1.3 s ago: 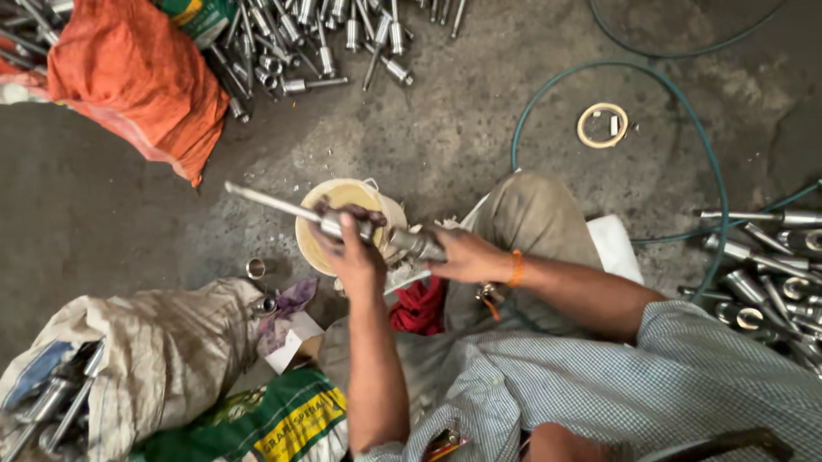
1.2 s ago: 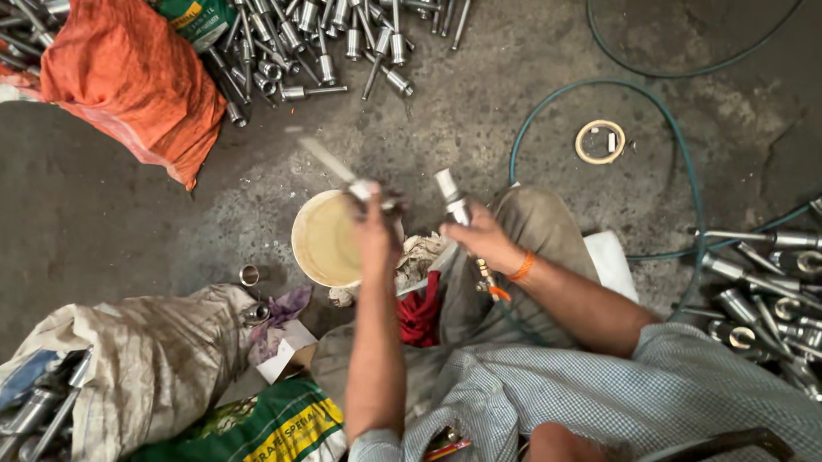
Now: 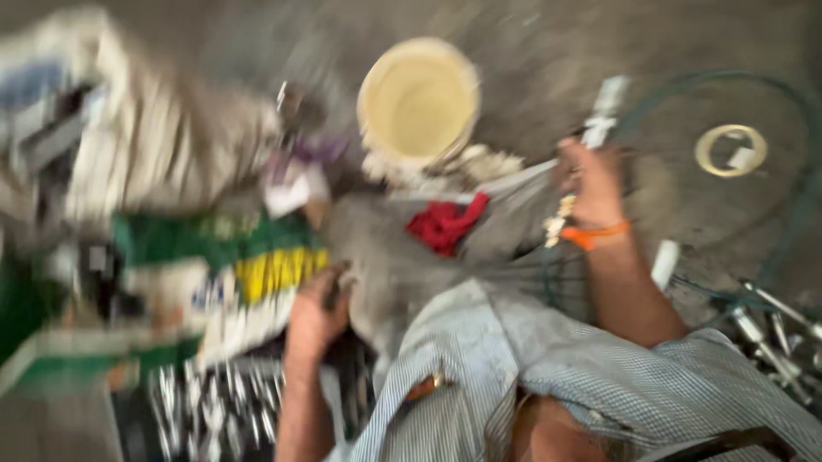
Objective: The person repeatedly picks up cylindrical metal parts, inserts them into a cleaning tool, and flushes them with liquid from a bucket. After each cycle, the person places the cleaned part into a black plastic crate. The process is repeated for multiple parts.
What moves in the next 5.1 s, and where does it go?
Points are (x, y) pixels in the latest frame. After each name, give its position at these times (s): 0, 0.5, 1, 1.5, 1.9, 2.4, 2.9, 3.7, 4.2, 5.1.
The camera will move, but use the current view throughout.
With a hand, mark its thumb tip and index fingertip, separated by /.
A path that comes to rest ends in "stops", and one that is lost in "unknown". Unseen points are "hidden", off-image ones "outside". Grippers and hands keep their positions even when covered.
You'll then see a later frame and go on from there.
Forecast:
metal cleaning nozzle with orange valve and hose: (597, 131) (610, 151) (622, 169) (558, 148) (439, 253) (447, 272) (442, 276) (445, 266) (499, 167) (542, 219)
steel cylindrical part with long stem: hidden hidden hidden (248, 439) (305, 308) (373, 265) (368, 268) (373, 244) (500, 99) (515, 154)
left hand: (353, 285)/(345, 268) (306, 393)/(293, 391) (317, 342)/(301, 340) (257, 428)/(240, 423) (314, 324)/(287, 308) (386, 282)/(372, 251) (307, 263)/(304, 268) (303, 246)/(294, 228) (510, 256)/(511, 238) (527, 207)/(547, 196)

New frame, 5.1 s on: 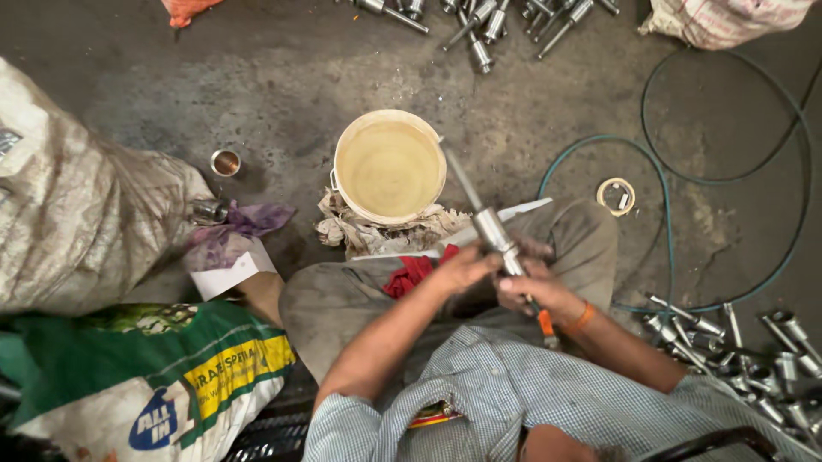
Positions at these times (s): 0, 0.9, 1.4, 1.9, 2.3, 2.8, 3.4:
metal cleaning nozzle with orange valve and hose: (512, 266) (476, 249) (469, 249) (464, 246) (463, 242) (466, 226) (471, 203)
steel cylindrical part with long stem: (479, 209) (427, 206) (420, 207) (417, 206) (415, 204) (413, 196) (410, 186)
left hand: (502, 256)/(511, 245) (462, 227)/(492, 227) (452, 226)/(488, 226) (443, 222)/(487, 223) (437, 216)/(492, 216) (433, 210)/(480, 205) (438, 206)/(468, 192)
right hand: (504, 281)/(508, 283) (496, 300)/(484, 250) (495, 307)/(479, 251) (493, 306)/(472, 248) (493, 302)/(474, 246) (513, 254)/(486, 223) (522, 204)/(484, 198)

